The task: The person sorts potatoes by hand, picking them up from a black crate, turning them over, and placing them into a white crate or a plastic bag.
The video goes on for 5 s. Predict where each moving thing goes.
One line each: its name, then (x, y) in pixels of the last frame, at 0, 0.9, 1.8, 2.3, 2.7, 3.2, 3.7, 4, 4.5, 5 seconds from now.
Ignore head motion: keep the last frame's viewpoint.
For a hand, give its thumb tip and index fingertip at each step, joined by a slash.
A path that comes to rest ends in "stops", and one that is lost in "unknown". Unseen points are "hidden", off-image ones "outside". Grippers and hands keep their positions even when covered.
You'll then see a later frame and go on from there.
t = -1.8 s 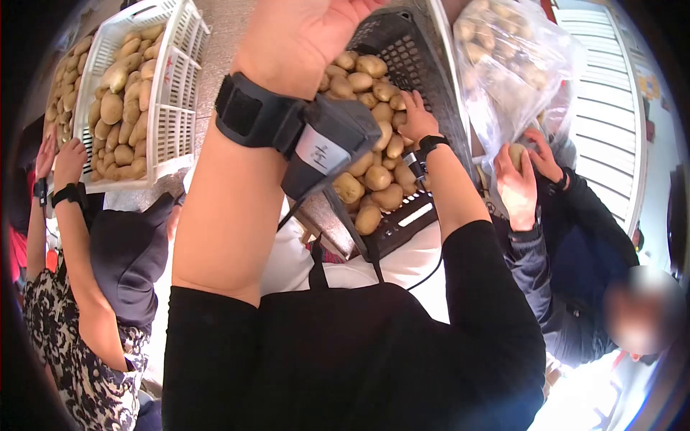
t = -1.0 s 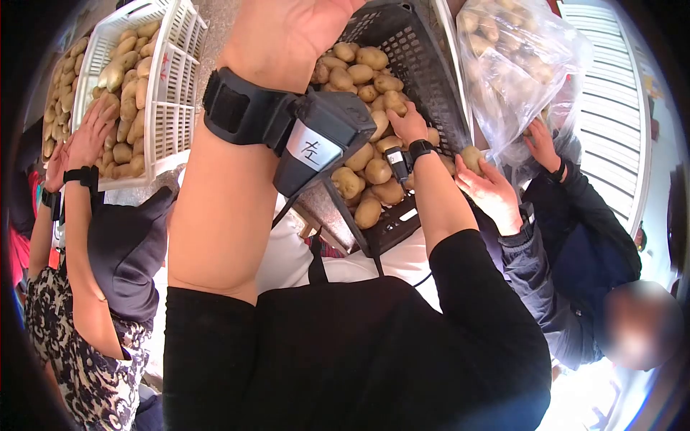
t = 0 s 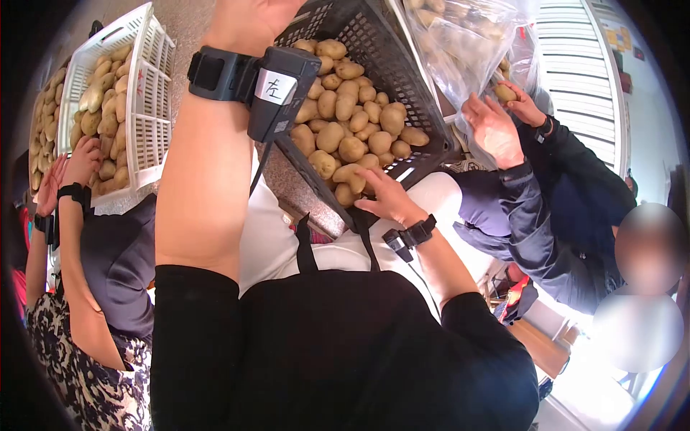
right hand: (361, 199)/(361, 169) (346, 120)/(348, 96) (354, 121)/(360, 112) (317, 106)/(327, 92) (346, 68)/(346, 58) (350, 71)/(342, 59) (329, 109)/(333, 95) (322, 97)/(331, 83) (339, 55)/(337, 48) (317, 75)/(321, 55)

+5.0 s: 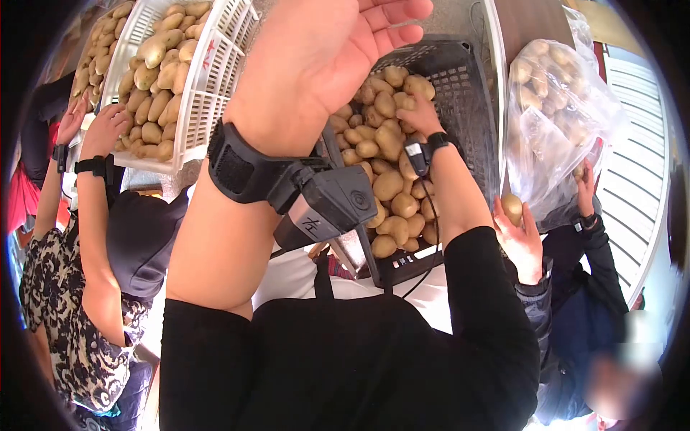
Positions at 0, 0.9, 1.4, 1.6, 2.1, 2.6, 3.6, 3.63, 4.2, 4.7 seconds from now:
large oval potato: hidden hidden hidden hidden hidden hidden hidden hidden (418, 139) (396, 235)
right hand: (399, 116)/(410, 93) (382, 116)/(393, 106) (394, 126)/(398, 122) (381, 175)/(381, 155) (399, 149)/(406, 132) (425, 104)/(432, 93) (412, 86)/(414, 75) (413, 87)/(414, 76) (419, 161)/(415, 123) (389, 254)/(412, 221)

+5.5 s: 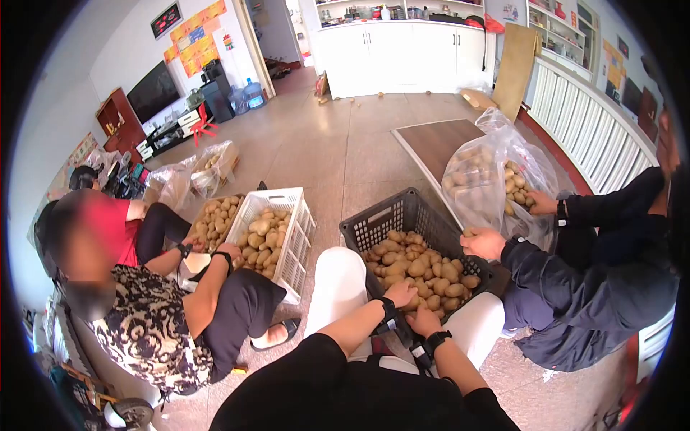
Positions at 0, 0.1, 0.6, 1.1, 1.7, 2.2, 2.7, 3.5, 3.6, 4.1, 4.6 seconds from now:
large oval potato: (411, 300) (410, 301) (417, 296) (390, 250) hidden hidden hidden hidden hidden hidden hidden
large round potato: hidden hidden hidden hidden (396, 278) (397, 279) (417, 278) (415, 275) (406, 255) (284, 240) (262, 250)
left hand: (417, 288)/(410, 286) (416, 288)/(408, 286) (411, 268)/(409, 275) (386, 236)/(393, 242) (266, 240)/(274, 237) (272, 248)/(277, 243) (409, 260)/(412, 266) (415, 264)/(415, 267) (399, 245)/(408, 250) (272, 237)/(282, 234) (290, 232)/(295, 227)
right hand: (408, 318)/(422, 306) (408, 320)/(420, 311) (422, 294)/(422, 300) (414, 288)/(419, 282) (401, 295)/(404, 273) (401, 294)/(400, 273) (427, 278)/(422, 282) (421, 304)/(427, 296) (419, 308)/(426, 296) (415, 309)/(419, 296) (409, 312)/(412, 294)

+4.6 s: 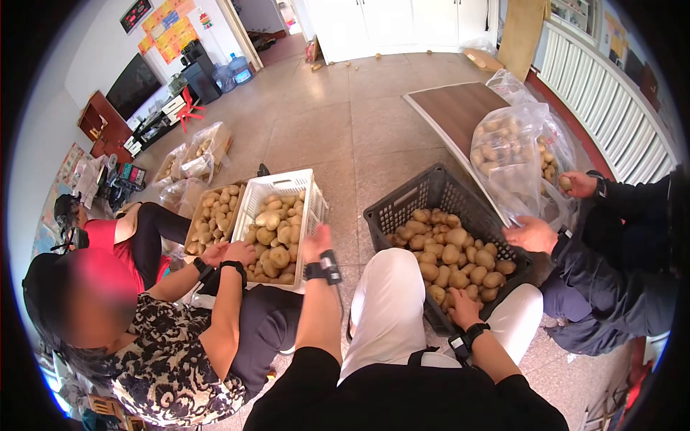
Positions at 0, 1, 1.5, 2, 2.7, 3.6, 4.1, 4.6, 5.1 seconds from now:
medium tan potato: hidden (457, 274) (455, 266) (321, 235) hidden hidden hidden hidden hidden
left hand: (309, 232)/(315, 224) (467, 276)/(463, 272) (459, 272)/(455, 267) (320, 232)/(326, 232) (293, 242)/(297, 237) (449, 262)/(449, 263) stops
right hand: (451, 309)/(454, 290) (468, 284)/(460, 285) (453, 312)/(456, 305) (448, 317)/(453, 307) (455, 320)/(446, 315) (457, 300)/(457, 292) (451, 319)/(452, 308) (451, 313)/(457, 308) (449, 317)/(450, 299)

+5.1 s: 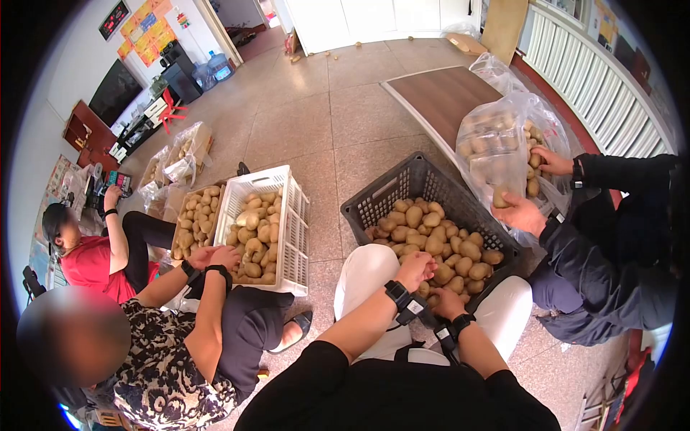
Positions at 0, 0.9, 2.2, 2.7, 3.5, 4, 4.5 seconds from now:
plump potato with dark spot: hidden (443, 268) (259, 258) (259, 258) (259, 258) (259, 258) hidden
oblong yellowish potato: hidden hidden hidden (447, 279) (440, 275) (398, 236) (254, 251)
left hand: (429, 256)/(431, 256) (442, 253)/(443, 253) (275, 230)/(280, 224) (433, 257)/(434, 261) (442, 260)/(442, 265) (386, 227)/(396, 225) (248, 248)/(252, 249)
right hand: (433, 311)/(433, 292) (449, 283)/(451, 278) (451, 293)/(456, 281) (443, 280)/(453, 280) (444, 305)/(447, 298) (438, 313)/(438, 306) (437, 311)/(438, 304)

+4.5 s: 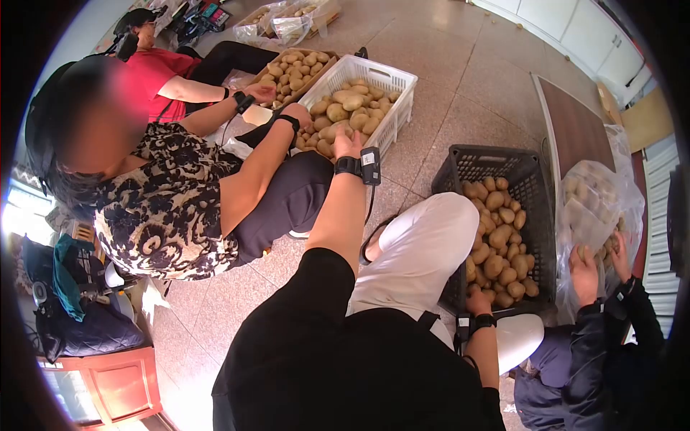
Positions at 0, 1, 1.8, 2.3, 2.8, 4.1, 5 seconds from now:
medium tan potato: hidden (501, 272) (496, 264) (467, 166) hidden hidden hidden
pale yellow potato: hidden hidden hidden hidden hidden (490, 265) (504, 257)
left hand: (341, 124)/(341, 128) (504, 253)/(500, 256) (507, 262)/(504, 262) (472, 175)/(474, 172) (422, 137)/(423, 135) (502, 246)/(498, 249) (510, 237)/(506, 241)
right hand: (466, 297)/(470, 291) (503, 279)/(494, 277) (499, 291)/(512, 284) (469, 286)/(481, 286) (474, 282)/(479, 283) (498, 269)/(507, 264) (480, 276)/(489, 280)

